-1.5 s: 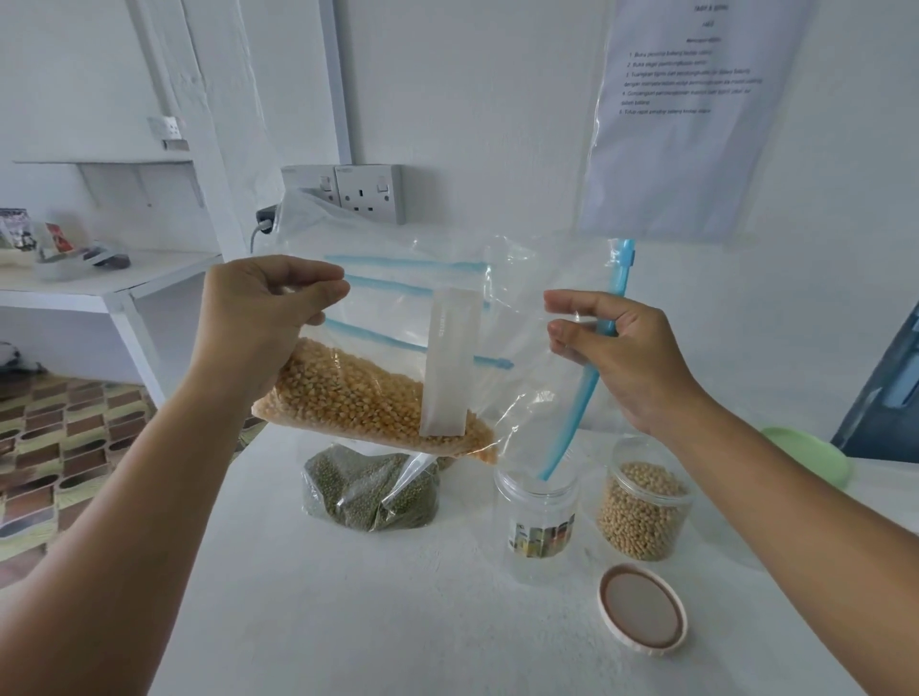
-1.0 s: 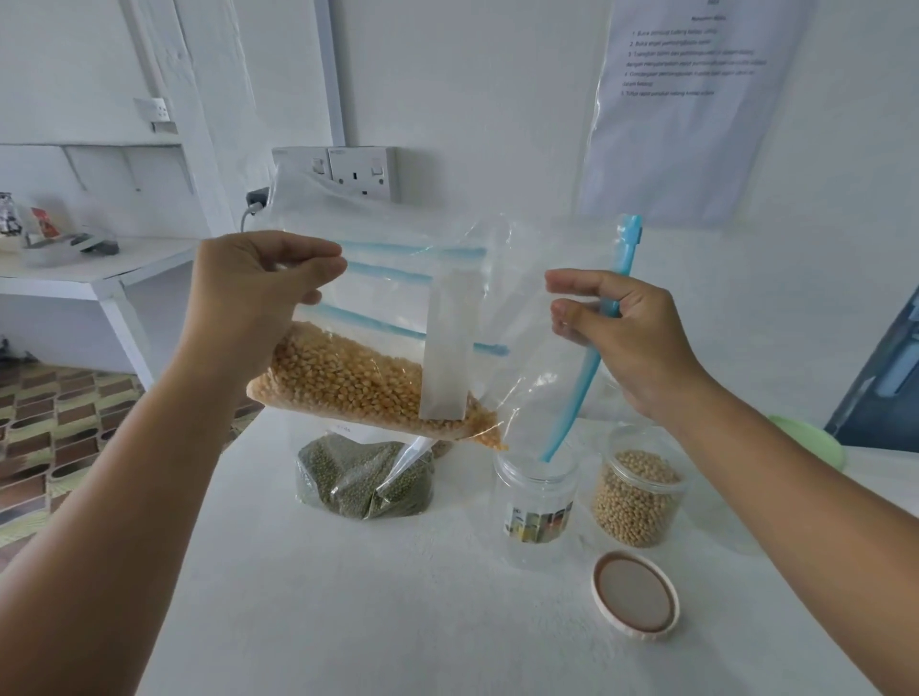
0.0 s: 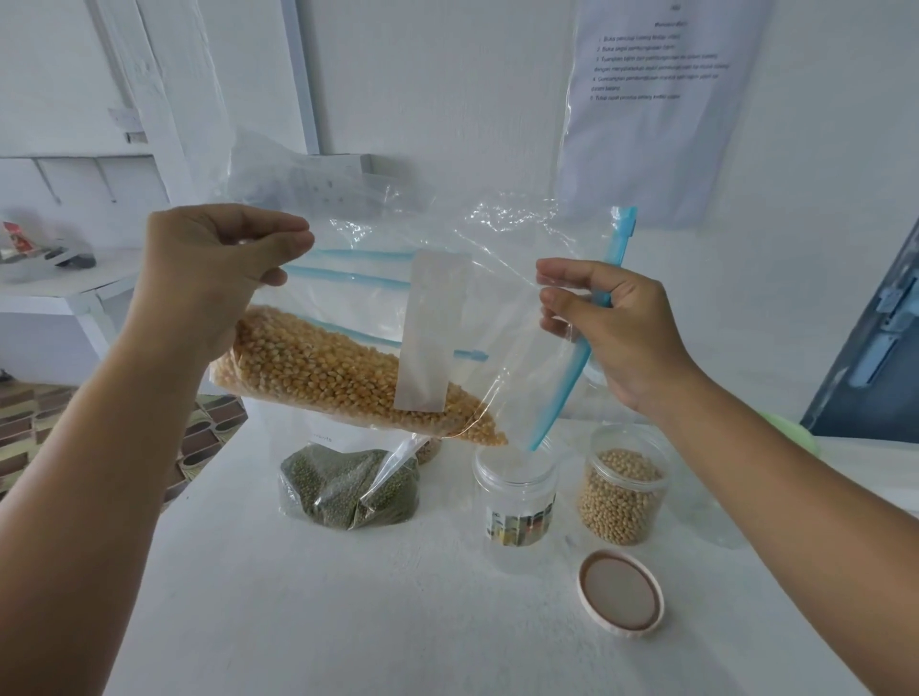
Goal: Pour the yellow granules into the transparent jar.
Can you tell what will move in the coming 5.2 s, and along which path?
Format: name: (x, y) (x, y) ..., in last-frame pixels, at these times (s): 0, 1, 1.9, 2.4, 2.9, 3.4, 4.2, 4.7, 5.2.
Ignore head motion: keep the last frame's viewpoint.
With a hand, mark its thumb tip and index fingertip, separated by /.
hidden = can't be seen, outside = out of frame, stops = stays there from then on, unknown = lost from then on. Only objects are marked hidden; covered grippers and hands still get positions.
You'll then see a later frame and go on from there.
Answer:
clear zip bag of yellow granules: (419, 319) (411, 331) (407, 328) (400, 319) (391, 315) (395, 319) (393, 322) (390, 324) (389, 314)
left hand: (308, 233)/(297, 219) (315, 234)/(304, 220) (303, 223)/(296, 209) (298, 202)/(290, 188) (287, 200)/(277, 184) (291, 206)/(283, 191) (291, 209)/(283, 195) (287, 207)/(280, 195) (285, 193)/(278, 179)
right hand: (548, 294)/(542, 266) (536, 316)/(534, 288) (535, 310)/(531, 285) (533, 305)/(527, 280) (521, 304)/(516, 279) (523, 307)/(519, 283) (520, 307)/(517, 283) (516, 308)/(513, 284) (519, 299)/(516, 275)

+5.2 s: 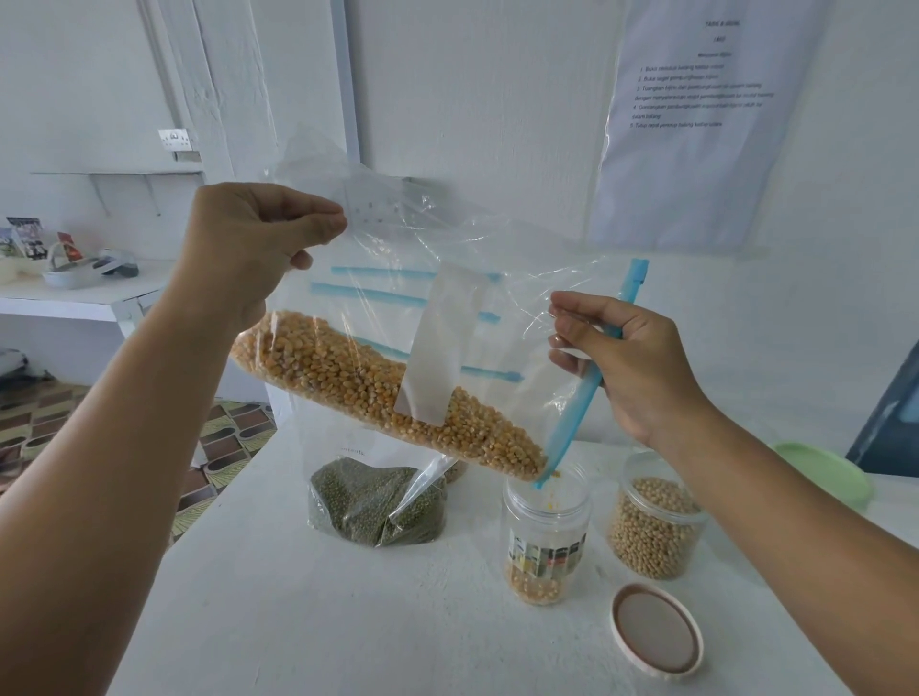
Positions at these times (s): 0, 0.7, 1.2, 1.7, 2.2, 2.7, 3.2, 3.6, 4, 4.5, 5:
left hand: (339, 218)/(333, 205) (349, 220)/(343, 209) (358, 221)/(352, 210) (362, 214)/(355, 204) (364, 222)/(357, 212) (365, 218)/(359, 207) (371, 217)/(364, 206) (361, 206)/(354, 193) (353, 203)/(344, 189) stops
right hand: (559, 324)/(557, 300) (563, 329)/(561, 305) (567, 334)/(564, 312) (569, 333)/(565, 311) (567, 338)/(563, 317) (567, 335)/(563, 314) (568, 339)/(566, 317) (566, 331)/(563, 308) (556, 326)/(554, 304) stops

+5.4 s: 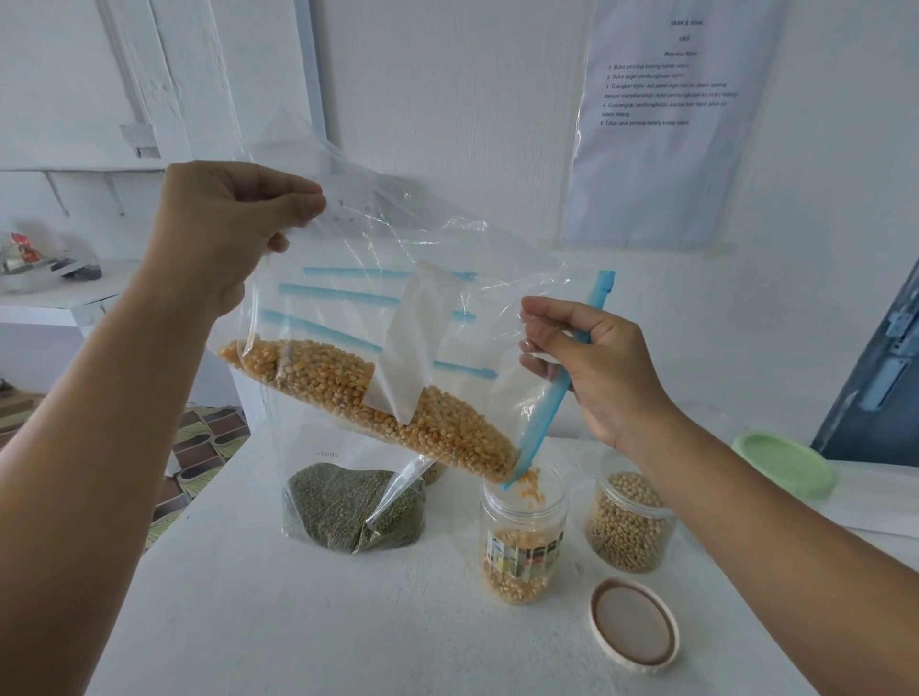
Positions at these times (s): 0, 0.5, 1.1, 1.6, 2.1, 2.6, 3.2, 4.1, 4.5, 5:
left hand: (319, 196)/(310, 182) (319, 201)/(310, 190) (318, 195)/(310, 184) (323, 196)/(314, 185) (327, 198)/(317, 187) (347, 222)/(331, 188) (345, 222)/(330, 185) (348, 218)/(332, 184) (350, 214)/(335, 183) (351, 202)/(334, 170)

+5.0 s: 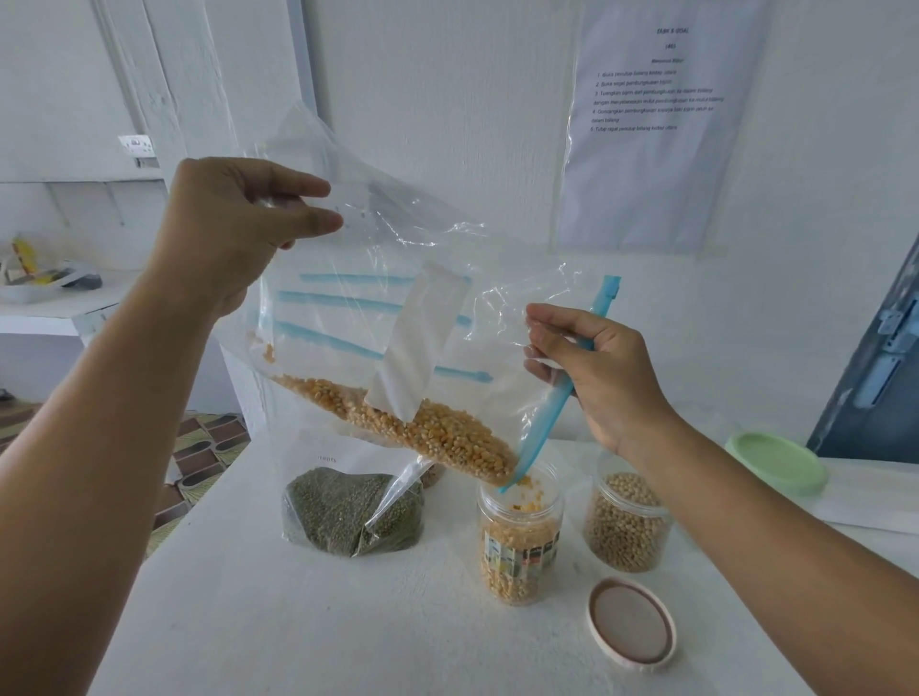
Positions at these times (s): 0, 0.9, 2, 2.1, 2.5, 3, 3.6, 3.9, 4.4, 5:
clear zip bag of yellow granules: (405, 329) (413, 332) (418, 332) (417, 333) (416, 331) (416, 330) (418, 339) (427, 343) (433, 355) (432, 386)
left hand: (345, 211)/(328, 180) (355, 215)/(339, 184) (373, 211)/(358, 184) (374, 212)/(358, 184) (374, 210)/(357, 181) (376, 212)/(359, 184) (338, 242)/(365, 203) (347, 245)/(384, 236) (330, 287)/(355, 287) (368, 444)/(347, 417)
right hand: (534, 334)/(530, 313) (538, 343)/(534, 322) (540, 348)/(536, 328) (540, 348)/(537, 329) (541, 347)/(536, 326) (540, 349)/(537, 329) (547, 358)/(544, 336) (548, 364)/(540, 345) (549, 369)/(531, 353) (547, 370)/(530, 356)

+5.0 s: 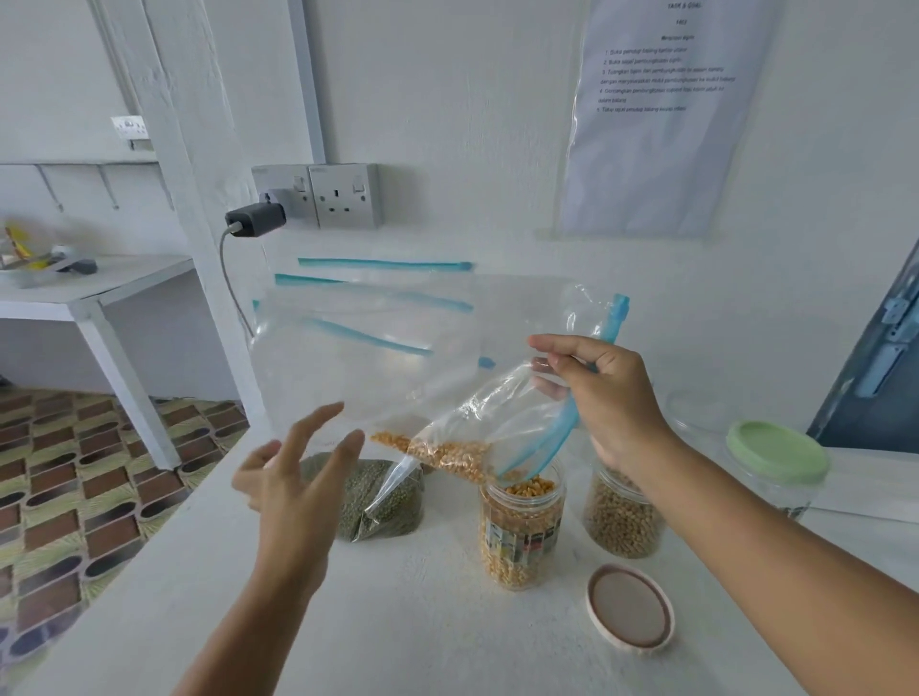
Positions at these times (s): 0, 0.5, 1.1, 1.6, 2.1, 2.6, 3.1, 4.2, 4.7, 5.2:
clear zip bag of yellow granules: (434, 372) (436, 372) (437, 355) (443, 332) (457, 314) (464, 305) (464, 303) (485, 290) (493, 290) (514, 283)
left hand: (369, 429)/(347, 402) (384, 470)/(394, 440) (377, 407)/(379, 377) (386, 368)/(388, 348) (415, 364)/(403, 324) (423, 355)/(406, 302) (416, 350)/(400, 303) (444, 315)/(433, 273) (450, 300)/(443, 264) (470, 294)/(464, 262)
right hand: (550, 356)/(533, 341) (549, 354)/(534, 338) (554, 357)/(539, 340) (563, 359)/(554, 341) (563, 369)/(565, 343) (565, 380)/(567, 348) (567, 370)/(568, 343) (587, 381)/(592, 353) (588, 378)/(594, 351) (595, 385)/(605, 354)

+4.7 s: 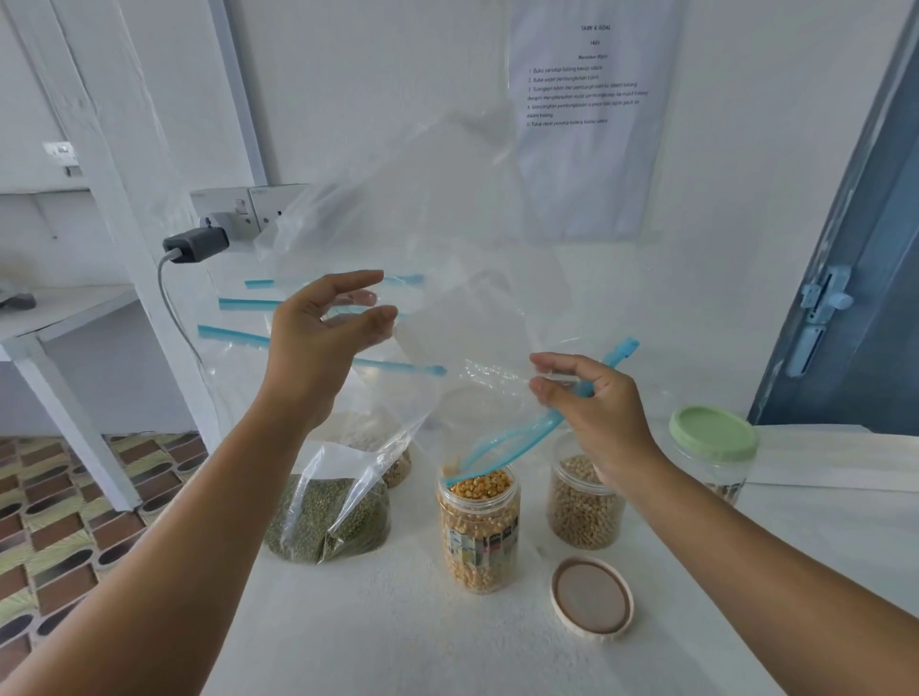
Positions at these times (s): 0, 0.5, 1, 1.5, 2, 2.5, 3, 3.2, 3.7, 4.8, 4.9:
clear zip bag of yellow granules: (434, 301) (453, 294) (471, 314) (462, 322) (453, 319) (451, 349) (468, 366) (469, 372) (467, 372) (459, 366) (456, 352)
left hand: (392, 313)/(382, 279) (410, 307)/(401, 276) (428, 308)/(432, 291) (420, 325)/(419, 305) (412, 322)/(411, 291) (436, 408)/(457, 393) (447, 397)/(465, 384) (444, 400)/(459, 389) (449, 394)/(464, 377) (394, 356)/(401, 336) (396, 345)/(401, 329)
right hand: (532, 379)/(535, 353) (539, 385)/(546, 355) (538, 393)/(542, 365) (532, 396)/(531, 370) (517, 416)/(506, 403) (520, 412)/(504, 407) (515, 413)/(499, 406) (515, 418)/(506, 407) (520, 423)/(508, 416) (527, 426)/(518, 415) (526, 418)/(517, 406)

